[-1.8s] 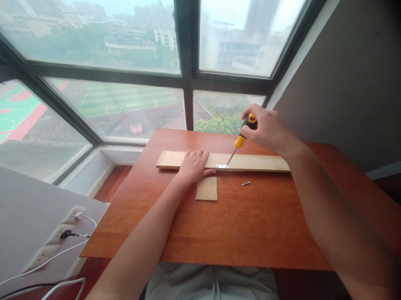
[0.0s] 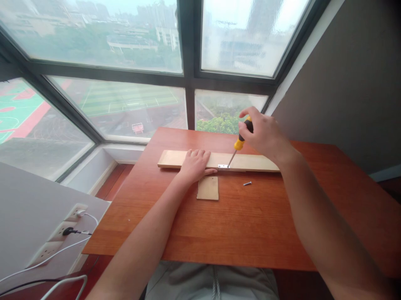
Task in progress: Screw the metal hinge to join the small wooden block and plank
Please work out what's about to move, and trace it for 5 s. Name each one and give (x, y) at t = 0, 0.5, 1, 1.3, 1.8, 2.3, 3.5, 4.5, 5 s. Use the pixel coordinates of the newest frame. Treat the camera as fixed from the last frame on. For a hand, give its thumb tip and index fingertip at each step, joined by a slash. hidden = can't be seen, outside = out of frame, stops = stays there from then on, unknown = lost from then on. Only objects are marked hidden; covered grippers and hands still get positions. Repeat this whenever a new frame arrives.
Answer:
right hand: (242, 124)/(240, 119) (238, 126)/(243, 112) (241, 125)/(241, 117) (242, 125)/(241, 118) (239, 126)/(236, 112) (240, 126)/(238, 112) (241, 126)/(240, 112) (243, 130)/(241, 112) (246, 133)/(241, 117)

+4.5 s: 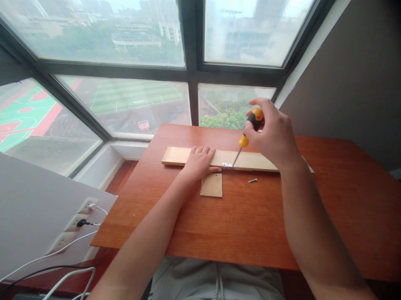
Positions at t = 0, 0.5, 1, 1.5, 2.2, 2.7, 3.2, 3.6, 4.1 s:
right hand: (248, 124)/(246, 104) (251, 127)/(246, 110) (248, 128)/(246, 112) (252, 126)/(248, 113) (245, 122)/(247, 115) (246, 121)/(249, 113) (245, 122)/(247, 109) (248, 121)/(247, 107) (252, 121)/(247, 103)

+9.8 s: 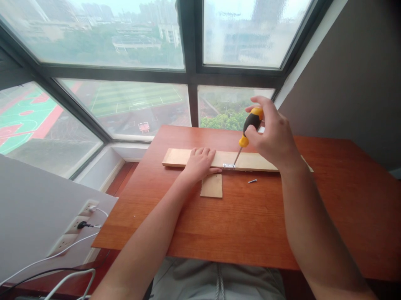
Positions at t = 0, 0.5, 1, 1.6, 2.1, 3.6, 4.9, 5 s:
right hand: (249, 128)/(247, 100) (247, 125)/(246, 105) (247, 126)/(246, 104) (251, 126)/(247, 101) (250, 127)/(246, 103) (248, 124)/(249, 107) (240, 119)/(247, 121) (240, 118)/(246, 121)

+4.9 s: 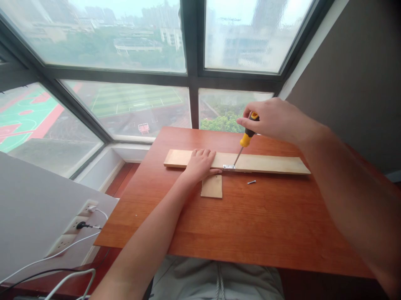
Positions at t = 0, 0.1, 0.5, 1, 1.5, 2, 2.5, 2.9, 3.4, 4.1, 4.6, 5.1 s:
right hand: (240, 121)/(246, 124) (239, 121)/(245, 124) (243, 126)/(240, 119) (249, 129)/(242, 119) (248, 129)/(245, 108) (245, 119)/(256, 104) (262, 114)/(252, 108) (260, 113)/(258, 109) (261, 110)/(252, 114) (258, 112)/(256, 113) (250, 115)/(255, 114) (249, 115)/(253, 114)

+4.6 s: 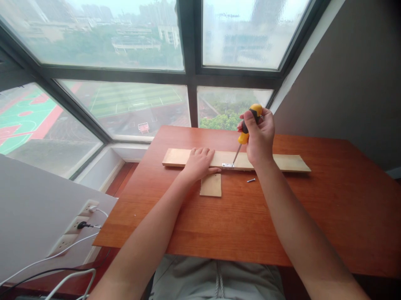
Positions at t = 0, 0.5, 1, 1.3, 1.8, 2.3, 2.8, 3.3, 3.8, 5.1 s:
yellow and black screwdriver: (244, 137) (242, 136) (244, 137) (242, 137) (247, 136) (245, 137) (242, 137) (246, 138) (246, 132) (237, 140)
right hand: (248, 112)/(254, 112) (247, 113)/(251, 111) (263, 108)/(252, 109) (246, 115)/(251, 110) (250, 114)/(258, 109) (244, 116)/(247, 115) (237, 116)/(233, 111) (241, 122)/(245, 119) (253, 122)/(246, 109) (240, 130)/(237, 117)

